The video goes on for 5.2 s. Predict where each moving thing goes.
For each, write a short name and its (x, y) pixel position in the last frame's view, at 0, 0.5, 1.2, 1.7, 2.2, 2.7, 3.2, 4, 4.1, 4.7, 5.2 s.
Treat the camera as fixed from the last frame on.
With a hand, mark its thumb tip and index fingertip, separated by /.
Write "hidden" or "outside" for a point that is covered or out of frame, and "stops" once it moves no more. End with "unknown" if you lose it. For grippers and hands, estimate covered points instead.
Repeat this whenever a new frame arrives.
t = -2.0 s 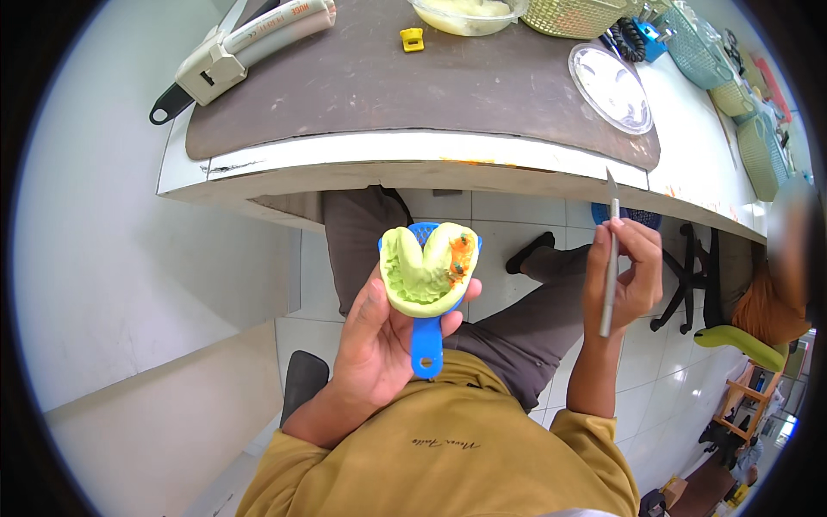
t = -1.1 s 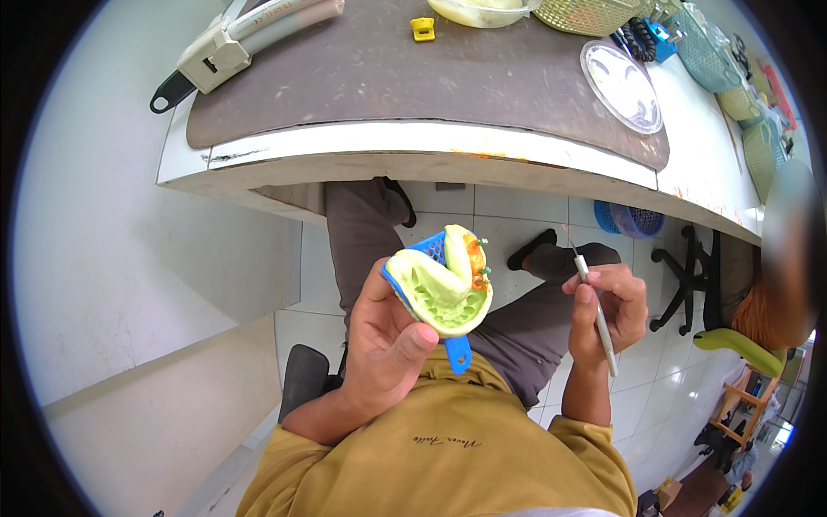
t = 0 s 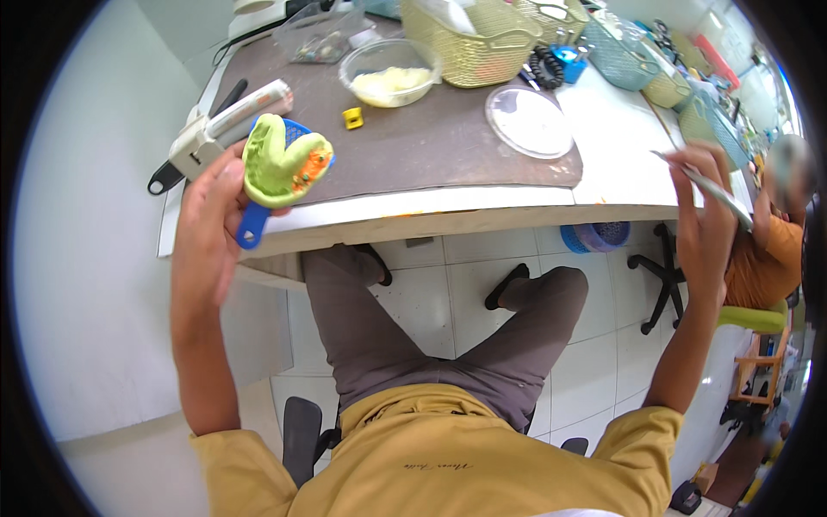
blue dental tray with green impression: (282, 164) (296, 143) stops
metal scalpel: (707, 185) (606, 129) (608, 140) stops
white cartridge dispenser gun: (200, 145) (200, 145) (162, 151) (263, 400) (548, 362) (701, 348) (733, 363) (716, 334) (724, 341) (715, 312) (713, 281)
left hand: (237, 166)/(265, 146) (219, 117)/(220, 96) (166, 116)/(158, 94) (188, 363)/(195, 287) (521, 279)/(531, 288) (674, 227)/(687, 188) (694, 241)/(708, 215) (647, 268)/(664, 256) (663, 276)/(685, 235) (659, 270)/(659, 250) (699, 220)/(701, 223)
right hand: (672, 166)/(668, 148) (630, 132)/(623, 114) (596, 242)/(578, 232) (361, 392)/(324, 339) (535, 346)/(551, 315) (677, 332)/(702, 310) (712, 347)/(733, 332) (690, 327)/(706, 308) (698, 330)/(716, 310) (689, 310)/(695, 292) (682, 290)/(683, 278)

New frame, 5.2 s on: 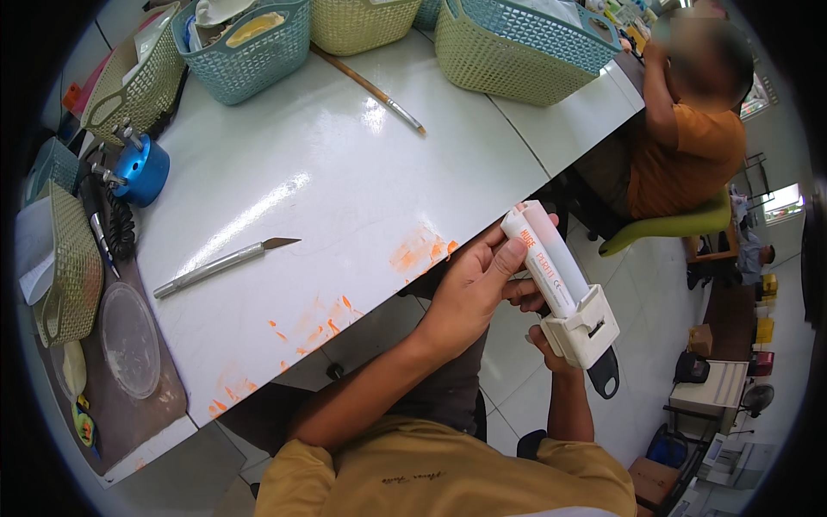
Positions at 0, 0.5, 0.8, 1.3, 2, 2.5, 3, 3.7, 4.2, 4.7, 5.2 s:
metal scalpel: (225, 262) (225, 262) (225, 262) (225, 262) (225, 262) (225, 262) (152, 283) (216, 409) (285, 407) (268, 437) (224, 440)
white cartridge dispenser gun: (579, 321) (581, 318) (582, 317) (585, 317) (584, 307) (477, 249) (271, 131) (240, 135) stops
left hand: (518, 235)/(538, 214) (520, 237)/(537, 212) (518, 238)/(539, 214) (519, 236)/(538, 210) (507, 239)/(535, 225) (278, 353)/(271, 323) (146, 348)/(137, 335) (233, 446)/(252, 422) (274, 464)/(291, 446) (274, 470)/(281, 447) (234, 467)/(239, 444)
right hand: (530, 326)/(534, 296) (535, 324)/(537, 291) (534, 325)/(537, 290) (536, 327)/(536, 288) (541, 334)/(546, 298) (509, 189)/(471, 109) (355, 124)/(279, 75) (169, 435)/(192, 396) (449, 165)/(434, 213) (330, 336)/(321, 280) (379, 296)/(358, 256)

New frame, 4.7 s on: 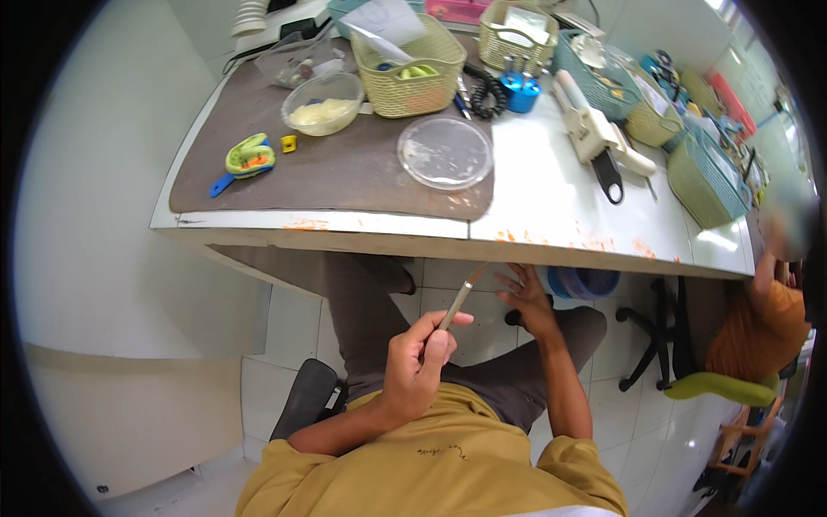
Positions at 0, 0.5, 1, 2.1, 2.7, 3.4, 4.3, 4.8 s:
blue dental tray with green impression: (248, 159) (248, 159) (248, 159) (248, 159) (248, 159) (248, 159) (193, 145) (480, 332)
metal scalpel: (456, 306) (400, 286) (431, 295) (464, 332) (466, 335) (523, 337) (695, 321) (689, 306)
left hand: (446, 331)/(464, 319) (396, 308)/(417, 296) (433, 317)/(451, 311) (450, 348)/(463, 369) (451, 344)/(465, 375) (448, 345)/(450, 349) (193, 170)/(191, 136) (487, 329)/(471, 290)
right hand: (503, 293)/(514, 256) (585, 273)/(575, 248) (556, 262)/(545, 246) (470, 317)/(517, 290) (558, 278)/(549, 290) (504, 316)/(506, 310) (703, 320)/(701, 315) (699, 304)/(693, 299)

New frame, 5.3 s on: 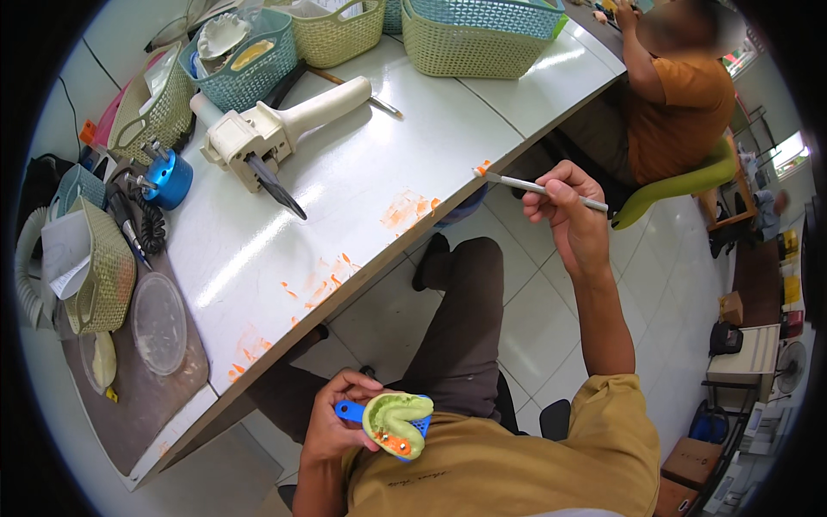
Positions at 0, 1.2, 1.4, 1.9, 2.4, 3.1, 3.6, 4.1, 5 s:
blue dental tray with green impression: (394, 424) (351, 279) (361, 283) (366, 286) (392, 313) (404, 306) (415, 331) (437, 367) (434, 380)
left hand: (373, 448)/(375, 387) (278, 294)/(341, 212) (285, 289)/(353, 212) (286, 292)/(363, 216) (322, 308)/(393, 249) (335, 297)/(410, 244) (350, 318)/(417, 274) (382, 359)/(445, 314) (395, 376)/(440, 340)
right hand: (553, 180)/(542, 184) (538, 195)/(536, 184) (545, 197)/(539, 185) (540, 203)/(537, 189) stops

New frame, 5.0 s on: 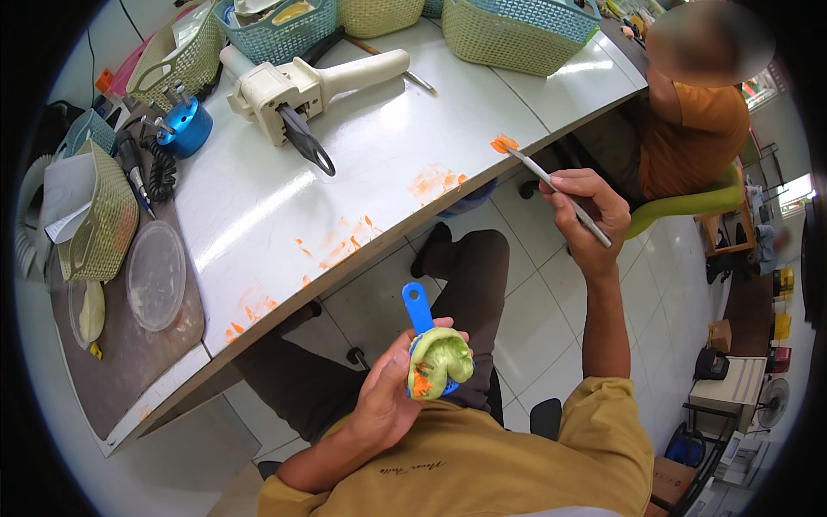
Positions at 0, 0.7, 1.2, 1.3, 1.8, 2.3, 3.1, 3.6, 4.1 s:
blue dental tray with green impression: (438, 361) (438, 362) (444, 334) (450, 316) (446, 316) (444, 338) stops
metal scalpel: (561, 193) (556, 193) (548, 195) (552, 192) (555, 190) (556, 196) (558, 187) (575, 172) (562, 165)
left hand: (402, 351)/(446, 321) (405, 349)/(446, 324) (398, 310)/(456, 298) (403, 293)/(464, 287) (401, 286)/(462, 281) (407, 311)/(458, 306) unknown
right hand: (555, 194)/(554, 179) (555, 192)/(553, 178) (548, 195)/(549, 179) (547, 197)/(550, 181) (556, 190)/(555, 174) (552, 195)/(550, 181) (553, 190)/(551, 177) (577, 164)/(568, 162) (568, 155)/(556, 158)

